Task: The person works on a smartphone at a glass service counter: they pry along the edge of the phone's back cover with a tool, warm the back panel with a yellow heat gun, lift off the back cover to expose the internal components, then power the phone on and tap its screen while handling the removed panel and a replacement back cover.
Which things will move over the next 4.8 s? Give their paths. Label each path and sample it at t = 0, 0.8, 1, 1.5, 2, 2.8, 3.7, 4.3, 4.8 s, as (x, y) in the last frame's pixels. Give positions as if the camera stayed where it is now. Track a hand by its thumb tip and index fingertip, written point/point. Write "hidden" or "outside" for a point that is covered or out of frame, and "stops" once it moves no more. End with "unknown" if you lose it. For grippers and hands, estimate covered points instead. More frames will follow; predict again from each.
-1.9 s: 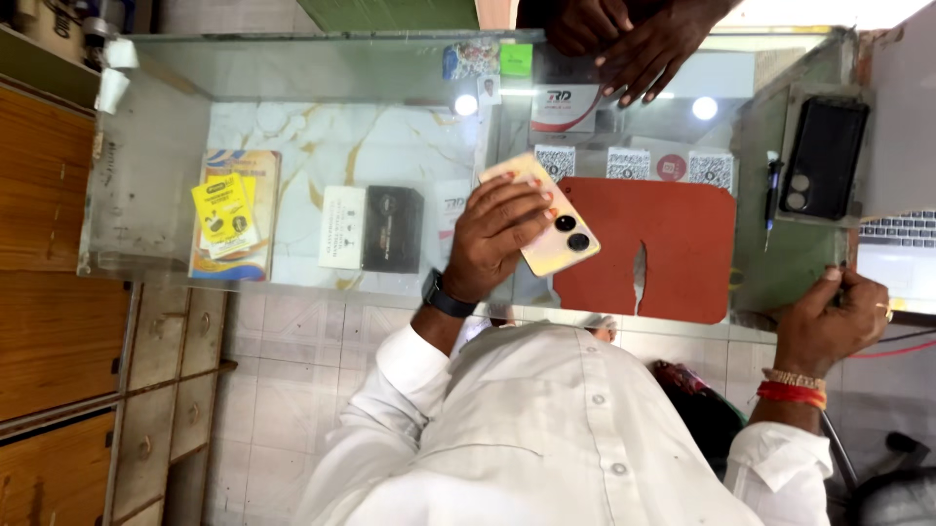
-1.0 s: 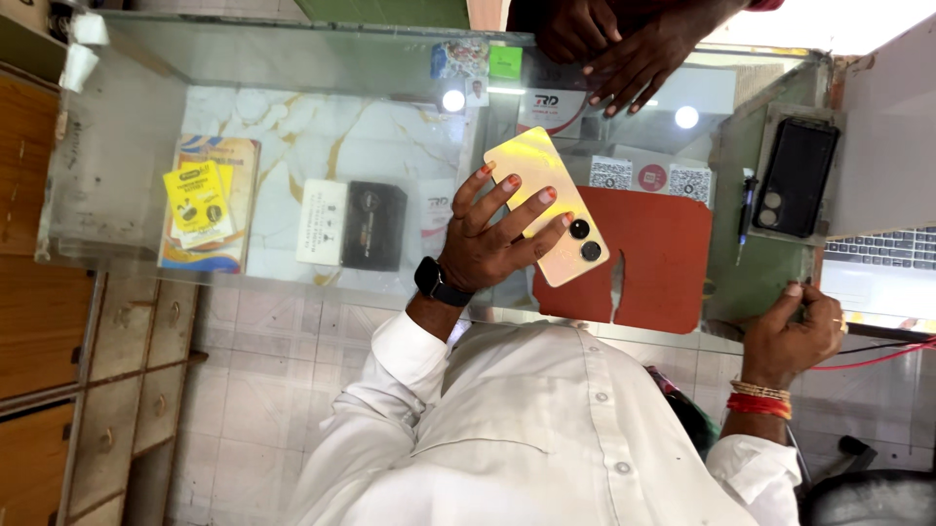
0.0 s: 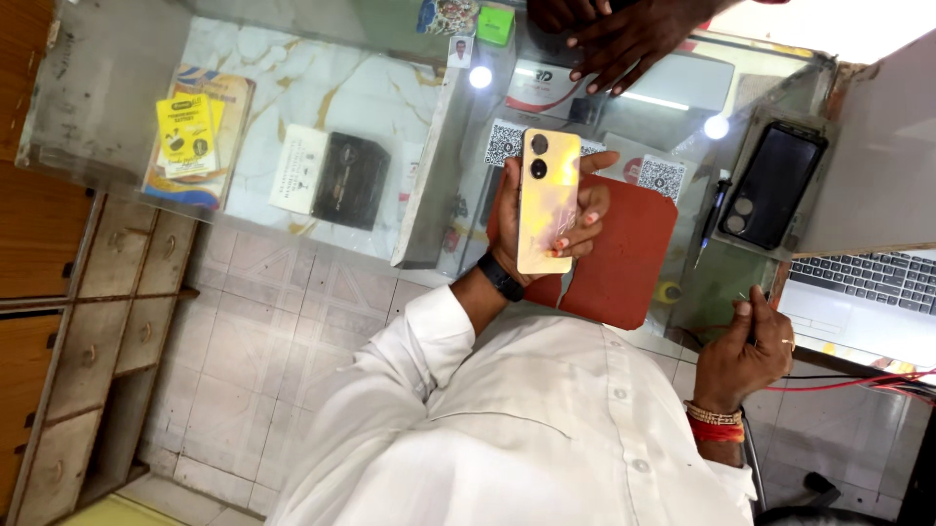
gold smartphone: (548, 202) (577, 229) (611, 265) (683, 349) (684, 352) (687, 347) (684, 343) (662, 311) (621, 297)
thin metal SIM ejector pin: hidden hidden hidden (760, 389) (736, 390) (749, 373) (731, 358) hidden hidden
left hand: (503, 156)/(612, 158) (540, 176)/(666, 207) (591, 225)/(681, 259) (670, 386)/(707, 324) (672, 375)/(726, 328) (677, 367)/(730, 318) (670, 366)/(730, 312) (652, 333)/(694, 274) (621, 329)/(655, 255)
right hand: (749, 306)/(750, 292) (748, 332)/(741, 335) (752, 349)/(755, 335) (782, 394)/(781, 396) (756, 389)/(766, 397) (746, 373)/(759, 381) (738, 363)/(747, 367) (795, 352)/(801, 350) (691, 307)/(699, 299)

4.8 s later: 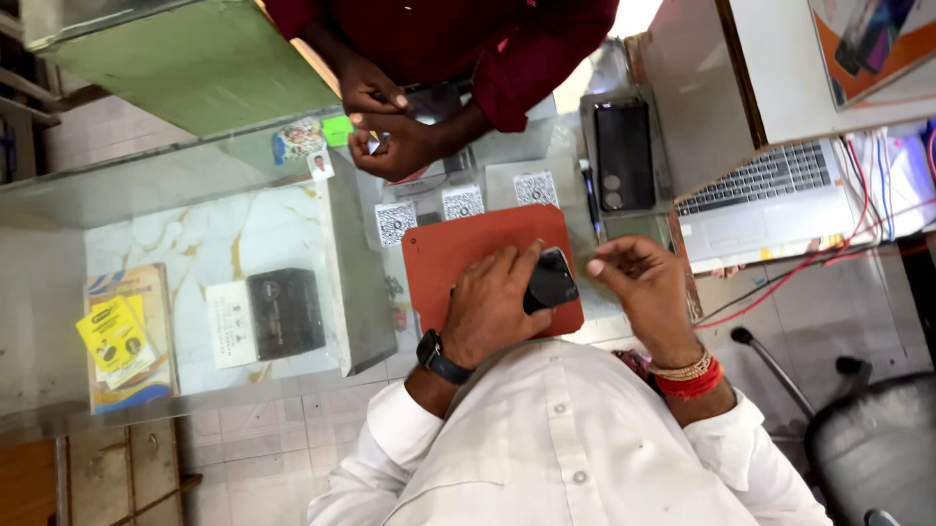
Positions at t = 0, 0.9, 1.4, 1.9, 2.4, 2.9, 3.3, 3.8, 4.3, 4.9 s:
gold smartphone: (529, 286) (488, 281) (488, 275) (474, 272) (470, 272) (486, 282) (481, 281) (483, 275) (472, 270) (468, 275)
small SIM tray: hidden hidden hidden hidden hidden hidden hidden (518, 241) (517, 239) (518, 214)
left hand: (545, 312)/(537, 239) (515, 302)/(512, 239) (510, 295)/(509, 226) (496, 290)/(486, 226) (494, 291)/(482, 228) (511, 301)/(505, 234) (507, 303)/(498, 235) (503, 296)/(493, 231) (498, 288)/(483, 225) (489, 291)/(464, 234)
right hand: (594, 264)/(597, 255) (550, 253)/(557, 238) (546, 251)/(548, 240) (599, 185)/(576, 152) (663, 214)/(682, 147) (545, 249)/(542, 248) (540, 244)/(535, 248) (528, 239)/(519, 237) (526, 237)/(519, 234) (524, 206)/(522, 208)

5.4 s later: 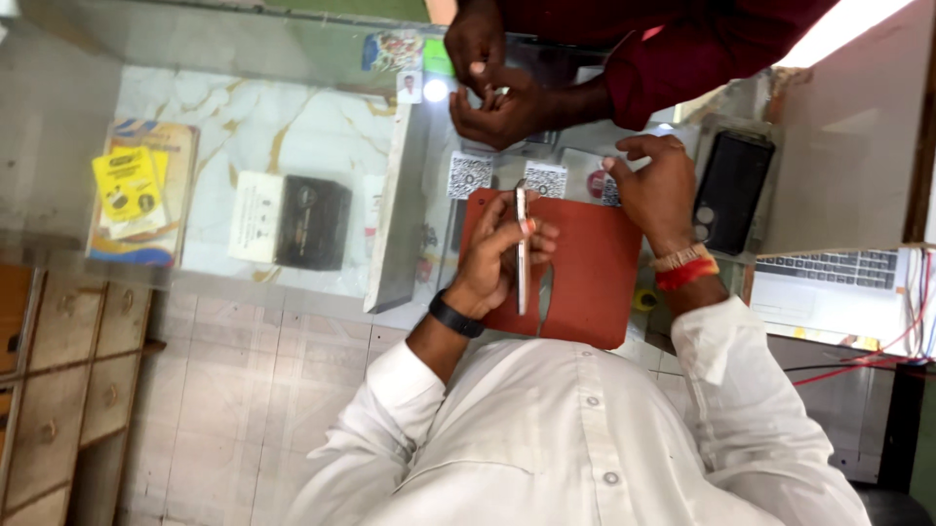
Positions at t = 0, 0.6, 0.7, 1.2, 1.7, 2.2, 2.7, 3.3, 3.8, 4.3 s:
gold smartphone: (521, 248) (536, 238) (536, 232) (539, 233) (546, 238) (545, 244) (543, 240) (513, 246) (504, 250) (514, 254)
small SIM tray: (594, 192) (598, 164) stops
left hand: (530, 223)/(534, 196) (554, 238)/(530, 186) (562, 250)/(531, 186) (533, 215)/(503, 174) (538, 228)/(521, 175) (538, 239)/(524, 180) (534, 241)/(525, 174) (497, 230)/(478, 173) (491, 238)/(480, 180) (497, 239)/(487, 184)
right hand: (606, 159)/(618, 144) (567, 248)/(568, 228) (567, 254)/(576, 224) (566, 286)/(573, 248) (567, 291)/(562, 256) (561, 299)/(558, 249) (557, 295)/(558, 237) (646, 312)/(667, 240) (653, 391)/(675, 312) outside/(904, 428)

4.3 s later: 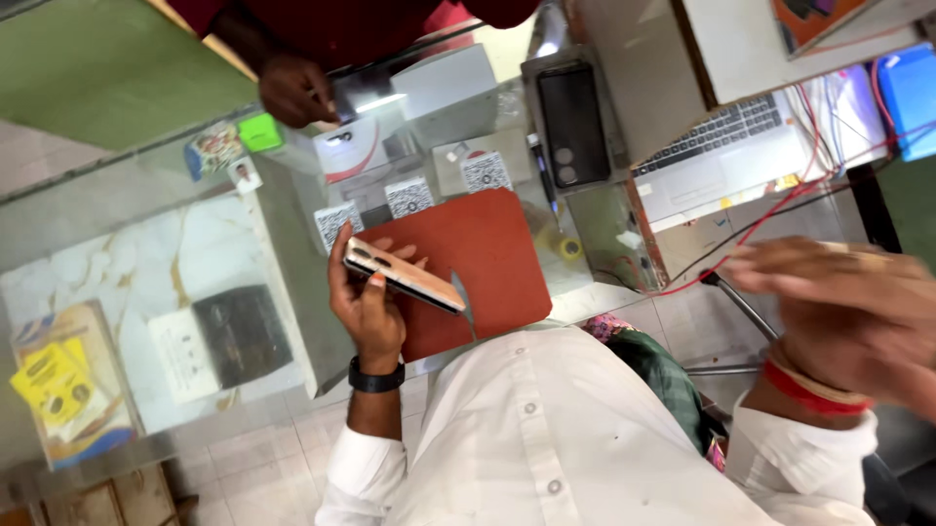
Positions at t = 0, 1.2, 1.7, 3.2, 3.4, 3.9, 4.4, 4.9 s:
gold smartphone: (405, 276) (404, 267) (428, 275) (426, 269) (430, 275) (425, 280) (428, 280) (413, 278)
blue and black screwdriver: (544, 175) (544, 175) (544, 175) (544, 175) (544, 175) (549, 168) (553, 194) (506, 304)
left hand: (378, 273)/(348, 226) (415, 276)/(347, 227) (454, 279)/(399, 230) (456, 271)/(427, 259) (460, 274)/(435, 262) (466, 276)/(425, 267) (461, 287)/(425, 269) (439, 288)/(409, 273)
right hand: outside/(779, 272) (557, 313)/(658, 149) (466, 287)/(445, 254) (479, 316)/(453, 271) (484, 315)/(460, 272) (549, 202)/(561, 190) (562, 216)/(565, 200) (485, 302)/(485, 292)

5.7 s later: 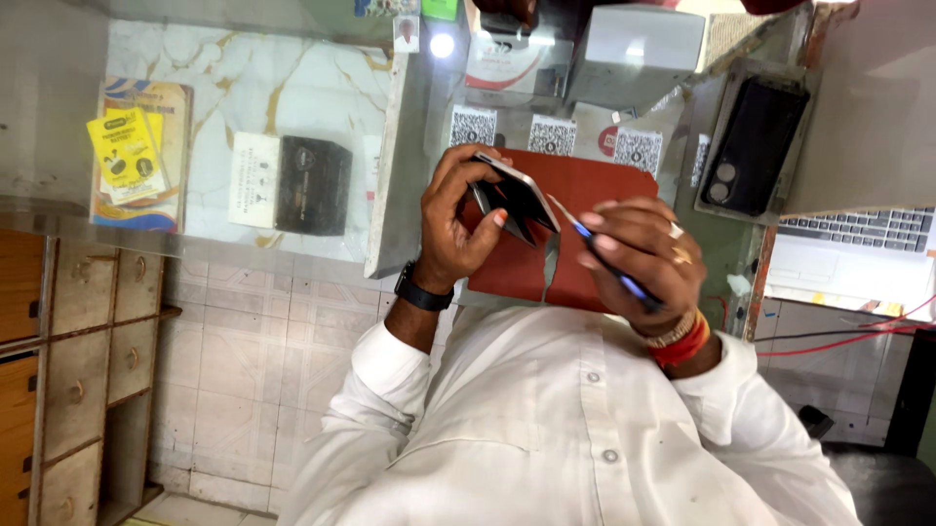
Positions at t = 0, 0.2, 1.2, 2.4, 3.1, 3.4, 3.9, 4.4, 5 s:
gold smartphone: (515, 197) (517, 198) (538, 212) (488, 219) (400, 215) (422, 201) (394, 196) (350, 239) (378, 217)
blue and black screwdriver: (608, 259) (636, 225) (570, 194) (627, 211) (671, 208) (680, 213) (690, 205) stops
left hand: (503, 207)/(496, 176) (511, 217)/(505, 182) (502, 161)/(531, 135) (453, 152)/(527, 153) (351, 143)/(433, 182) (366, 135)/(455, 157) (303, 160)/(403, 137) (280, 193)/(379, 180) (315, 164)/(399, 159)
right hand: (571, 251)/(601, 241) (609, 212)/(611, 195) (543, 192)/(576, 206) (625, 227)/(633, 208) (654, 231)/(667, 230) (672, 244)/(685, 246) (637, 353)/(644, 364) (633, 251)/(678, 255) (604, 342)/(632, 354)

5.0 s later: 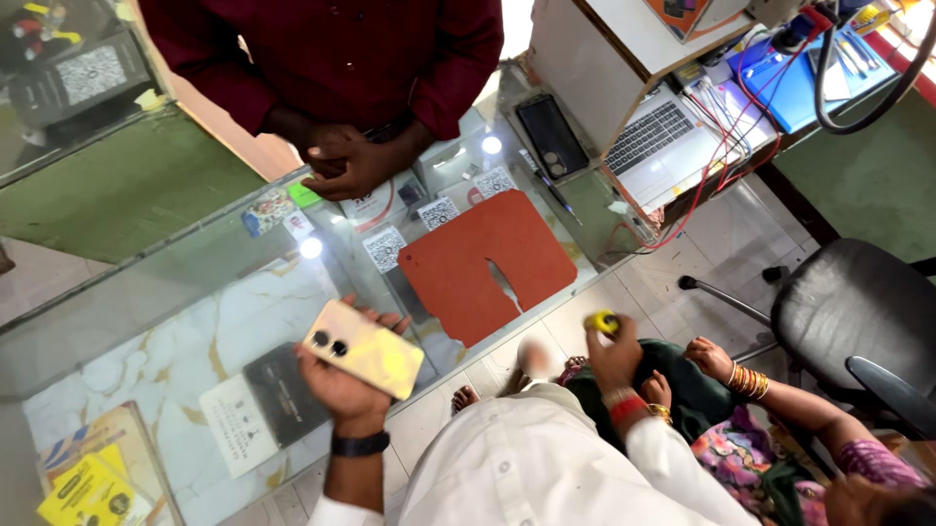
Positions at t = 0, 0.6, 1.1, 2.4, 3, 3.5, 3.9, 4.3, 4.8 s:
gold smartphone: (364, 349) (439, 271) (448, 270) (461, 260) stops
yellow bottle with black nozzle: (604, 323) (584, 309) (514, 283) (501, 253) (500, 255) (500, 252) (502, 252) (507, 254) (512, 257)
left hand: (293, 345)/(350, 299) (381, 249)/(430, 225) (394, 248)/(445, 228) (413, 235)/(445, 226) (413, 236)/(449, 225) stops
right hand: (588, 320)/(612, 312) (571, 319)/(588, 292) (503, 298)/(515, 264) (496, 263)/(497, 230) (494, 265)/(496, 232) (497, 264)/(495, 229) (501, 263)/(496, 231) (506, 261)/(498, 233) (512, 266)/(504, 239)

